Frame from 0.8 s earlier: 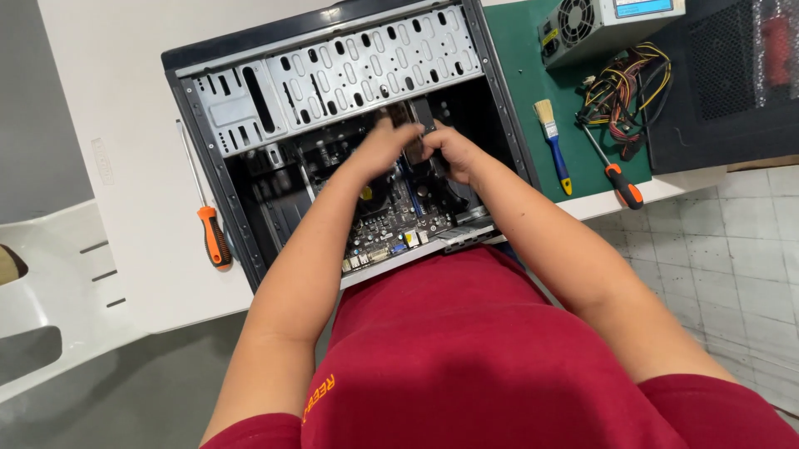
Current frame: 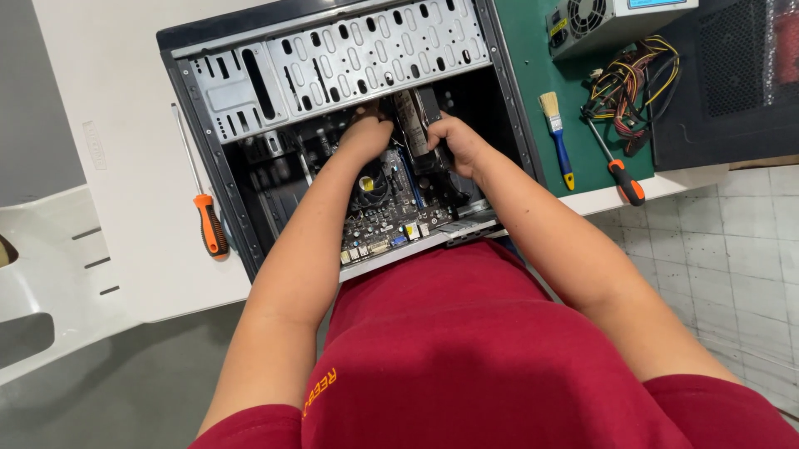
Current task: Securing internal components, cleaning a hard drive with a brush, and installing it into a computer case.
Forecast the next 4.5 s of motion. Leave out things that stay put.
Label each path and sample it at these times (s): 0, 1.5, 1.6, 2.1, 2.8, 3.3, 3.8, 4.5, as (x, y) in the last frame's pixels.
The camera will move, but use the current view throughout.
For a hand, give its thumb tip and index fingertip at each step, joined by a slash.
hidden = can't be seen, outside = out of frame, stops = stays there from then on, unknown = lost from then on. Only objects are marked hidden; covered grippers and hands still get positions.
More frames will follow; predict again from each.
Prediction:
silver and black hard drive: (422, 130) (448, 144) (444, 144) (418, 117) (411, 114) (409, 121) (405, 123) (398, 113)
left hand: (393, 127)/(382, 116) (398, 117)/(399, 122) (414, 109)/(410, 121) (438, 112)/(398, 110) (431, 102)/(380, 100) (426, 99)/(383, 94) (424, 95)/(398, 106) (417, 97)/(387, 96)
right hand: (427, 147)/(414, 127) (471, 160)/(453, 142) (460, 161)/(447, 146) (411, 149)/(423, 142) (408, 145)/(412, 116) (405, 150)/(410, 94) (388, 149)/(402, 91) (387, 146)/(404, 90)

